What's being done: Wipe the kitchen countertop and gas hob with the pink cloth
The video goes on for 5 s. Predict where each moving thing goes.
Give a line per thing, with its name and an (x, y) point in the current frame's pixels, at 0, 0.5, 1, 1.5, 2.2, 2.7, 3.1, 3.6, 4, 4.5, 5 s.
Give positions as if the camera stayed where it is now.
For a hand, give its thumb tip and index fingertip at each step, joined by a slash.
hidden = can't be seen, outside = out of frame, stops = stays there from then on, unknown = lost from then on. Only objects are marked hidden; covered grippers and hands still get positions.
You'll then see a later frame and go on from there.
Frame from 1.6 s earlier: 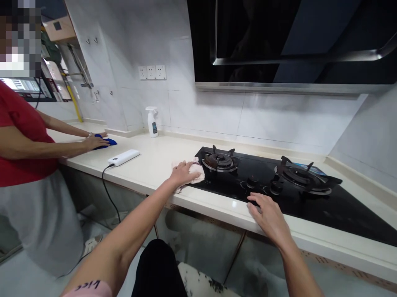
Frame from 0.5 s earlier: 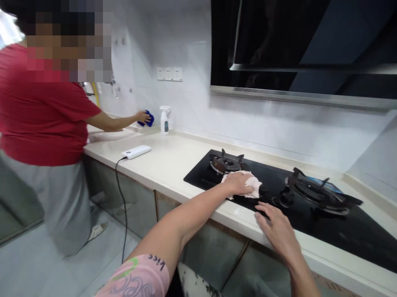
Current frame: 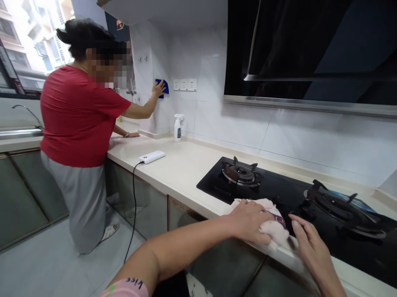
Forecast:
pink cloth with purple stripe: (261, 219) (231, 214) (165, 177) (182, 183) (248, 228) (179, 191) (210, 203) (277, 235) (284, 278) (268, 259) (253, 257)
left hand: (272, 242)/(274, 220) (236, 233)/(239, 209) (167, 177)/(164, 168) (183, 186)/(179, 179) (241, 248)/(243, 235) (175, 199)/(178, 188) (206, 217)/(210, 202) (281, 241)/(277, 225) (297, 242)/(298, 254) (265, 283)/(260, 237) (237, 237)/(244, 239)
right hand: (293, 224)/(286, 218) (284, 227)/(277, 221) (279, 231)/(276, 226) (275, 231)/(274, 225) (276, 231)/(273, 223) (275, 226)/(272, 221) (282, 221)/(273, 220) (311, 258)/(306, 243) (298, 249)/(302, 230) (283, 237)/(285, 246) (274, 245)/(270, 248)

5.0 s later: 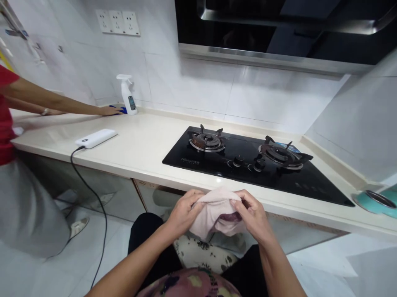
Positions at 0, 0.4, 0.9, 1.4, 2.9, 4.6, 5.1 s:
pink cloth with purple stripe: (218, 214) (215, 222) (202, 199) (197, 171) (213, 168) hidden hidden
left hand: (204, 202)/(210, 201) (203, 198)/(209, 197) (199, 170)/(197, 168) (165, 154)/(165, 153) (156, 157)/(155, 156) (153, 161)/(152, 158) (154, 157)/(152, 156)
right hand: (233, 199)/(231, 202) (236, 201)/(232, 204) (226, 175)/(225, 181) (217, 162)/(217, 154) (210, 162)/(209, 162) unknown

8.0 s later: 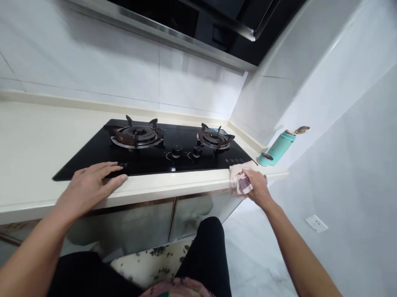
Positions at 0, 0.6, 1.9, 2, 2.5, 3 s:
pink cloth with purple stripe: (244, 177) (185, 189) (190, 191) (186, 192) (16, 224) (86, 209)
left hand: (122, 177)/(120, 170) (123, 173)/(124, 170) (201, 203)/(197, 184) (197, 205)/(193, 186) (43, 228)/(22, 207) (111, 211)/(84, 200)
right hand: (242, 184)/(239, 172) (179, 192)/(171, 183) (211, 188)/(208, 181) stops

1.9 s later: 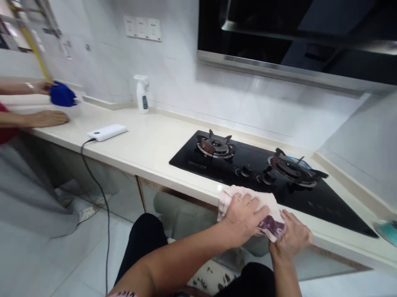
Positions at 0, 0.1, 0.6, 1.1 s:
pink cloth with purple stripe: (254, 211) (250, 211) (151, 178) (178, 185)
left hand: (266, 232)/(265, 209) (261, 232)/(260, 208) (159, 186)/(154, 169) (190, 194)/(178, 178)

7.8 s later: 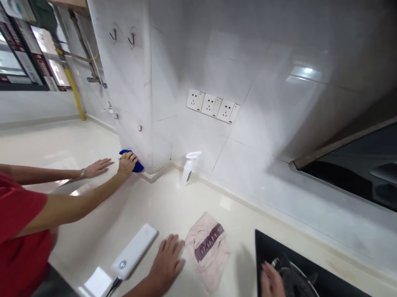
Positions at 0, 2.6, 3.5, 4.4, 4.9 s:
white spray bottle: (189, 168) (238, 252) (259, 201) (264, 194) (260, 193)
left hand: (179, 258)/(183, 244) (223, 289)/(226, 245) (260, 225)/(255, 205) (264, 215)/(261, 197) (264, 215)/(263, 196)
right hand: (248, 255)/(251, 251) (236, 243)/(252, 223) (263, 178)/(271, 173) (266, 169)/(274, 170) (263, 171)/(270, 170)

